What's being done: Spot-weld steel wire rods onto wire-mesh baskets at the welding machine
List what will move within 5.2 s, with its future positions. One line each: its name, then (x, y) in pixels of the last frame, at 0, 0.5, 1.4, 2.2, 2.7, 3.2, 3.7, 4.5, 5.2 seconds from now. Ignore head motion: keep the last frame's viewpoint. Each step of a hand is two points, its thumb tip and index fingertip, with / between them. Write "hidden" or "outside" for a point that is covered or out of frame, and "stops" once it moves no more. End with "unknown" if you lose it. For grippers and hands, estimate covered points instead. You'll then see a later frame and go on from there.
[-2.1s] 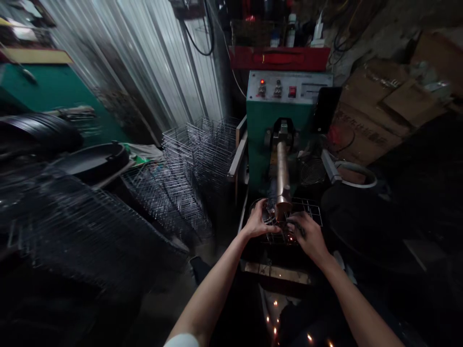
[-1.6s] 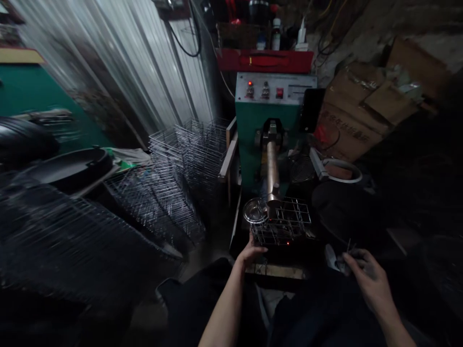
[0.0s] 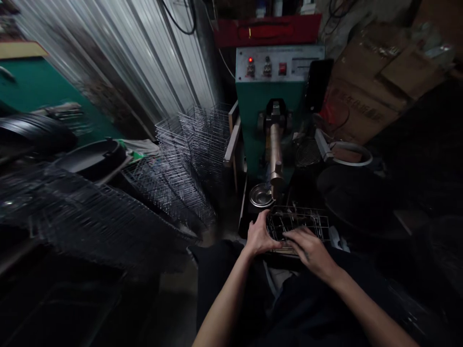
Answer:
wire-mesh basket: (297, 229) (298, 222) (298, 209) (292, 203) (286, 202) (284, 201) (286, 206) (273, 230) (296, 217)
bunch of short steel wire rods: (291, 240) hidden hidden hidden hidden hidden (317, 217) (280, 249) (283, 226)
right hand: (293, 242)/(283, 236) (289, 238)/(277, 232) (284, 224)/(275, 222) (280, 209)/(280, 210) (283, 199)/(281, 200) (282, 200)/(281, 202) (311, 220)/(313, 211) (276, 253)/(268, 252) (285, 229)/(274, 224)

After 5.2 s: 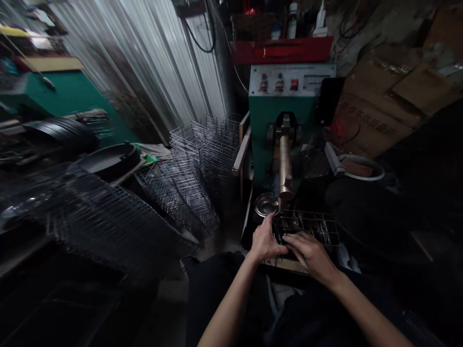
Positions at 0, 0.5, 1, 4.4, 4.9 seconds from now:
wire-mesh basket: (304, 232) (305, 228) (300, 221) (294, 231) (296, 235)
left hand: (286, 248)/(275, 212) (287, 242)/(276, 209) (283, 229)/(274, 201) (276, 245)/(267, 212) (280, 246)/(269, 214)
right hand: (292, 246)/(280, 239) (289, 237)/(281, 233) (287, 224)/(284, 219) unknown

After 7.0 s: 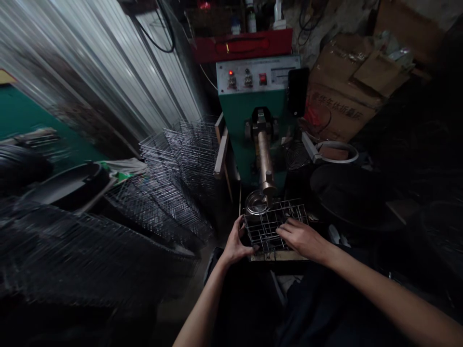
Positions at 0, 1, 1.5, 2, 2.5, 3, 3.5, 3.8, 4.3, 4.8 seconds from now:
wire-mesh basket: (276, 227) (277, 228) (277, 229) (276, 230) (275, 228) (272, 224) (269, 221) (267, 217) (262, 211) (263, 210)
right hand: (284, 235)/(275, 235) (284, 231)/(282, 237) (288, 238)/(284, 237) (287, 241)/(284, 242) (284, 240)/(279, 239) (280, 234)/(279, 235) (277, 224)/(275, 224) (274, 217)/(277, 215) (276, 205)/(276, 206) (289, 200)/(287, 201)

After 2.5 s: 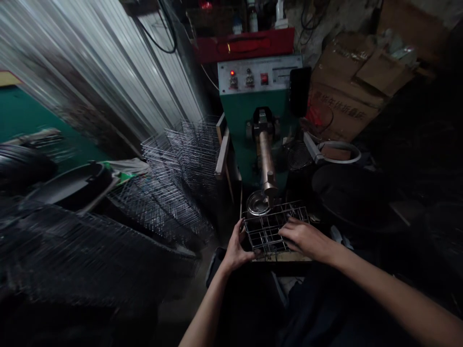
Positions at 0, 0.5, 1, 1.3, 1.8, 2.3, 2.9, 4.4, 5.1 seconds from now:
wire-mesh basket: (276, 228) (273, 225) (271, 222) (268, 218) (264, 211) (265, 211) (273, 239) (279, 231) (277, 225)
bunch of short steel wire rods: hidden hidden hidden hidden hidden (296, 202) (327, 236) (287, 235) hidden
left hand: (260, 251)/(244, 219) (258, 246)/(242, 216) (257, 241)/(241, 212) (256, 234)/(242, 208) (252, 225)/(238, 201) (252, 236)/(238, 203) (242, 261)/(236, 226) (269, 249)/(264, 222) (270, 239)/(263, 214)
right hand: (286, 241)/(280, 240) (282, 235)/(280, 237) (279, 225)/(277, 225) (275, 218)/(279, 216) (278, 206)/(278, 207) (291, 201)/(289, 202) (323, 233)/(321, 233) (290, 243)/(276, 237) (284, 232)/(273, 229)

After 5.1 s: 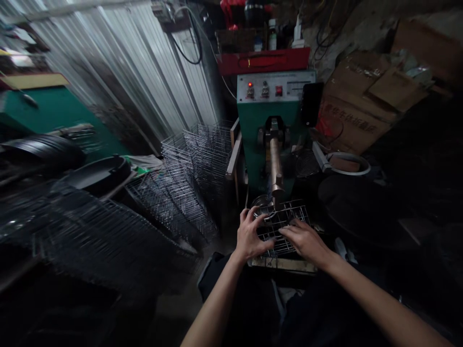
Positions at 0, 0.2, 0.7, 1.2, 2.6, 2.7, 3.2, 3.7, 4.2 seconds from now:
wire-mesh basket: (281, 227) (280, 226) (278, 220) (276, 214) (282, 245) (283, 241) (286, 236) (283, 228) (280, 222)
left hand: (273, 240)/(269, 215) (273, 238)/(268, 215) (270, 225)/(265, 204) (267, 215)/(264, 197) (276, 258)/(268, 220) (275, 255)/(267, 219) (277, 247)/(268, 215) (278, 239)/(268, 207) (275, 228)/(267, 199)
right hand: (288, 235)/(277, 231) (287, 233)/(277, 229) (281, 218)/(285, 215) (306, 219)/(301, 220) (284, 257)/(276, 248) (287, 254)/(276, 244) (290, 248)/(279, 240) (288, 238)/(278, 233) (286, 225)/(283, 222)

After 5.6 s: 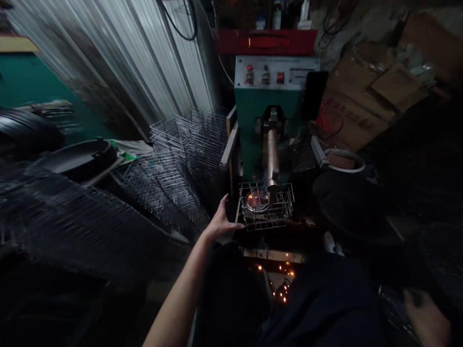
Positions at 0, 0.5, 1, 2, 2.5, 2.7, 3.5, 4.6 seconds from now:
wire-mesh basket: (266, 206) (268, 204) (277, 238) (273, 237) (277, 229) (275, 226) (272, 217) (268, 209)
left hand: (245, 224)/(229, 193) (253, 224)/(242, 195) (249, 253)/(248, 217) (269, 248)/(268, 201) (271, 241)/(263, 193) (268, 237)/(263, 189) (269, 220)/(259, 176) (264, 207)/(259, 170)

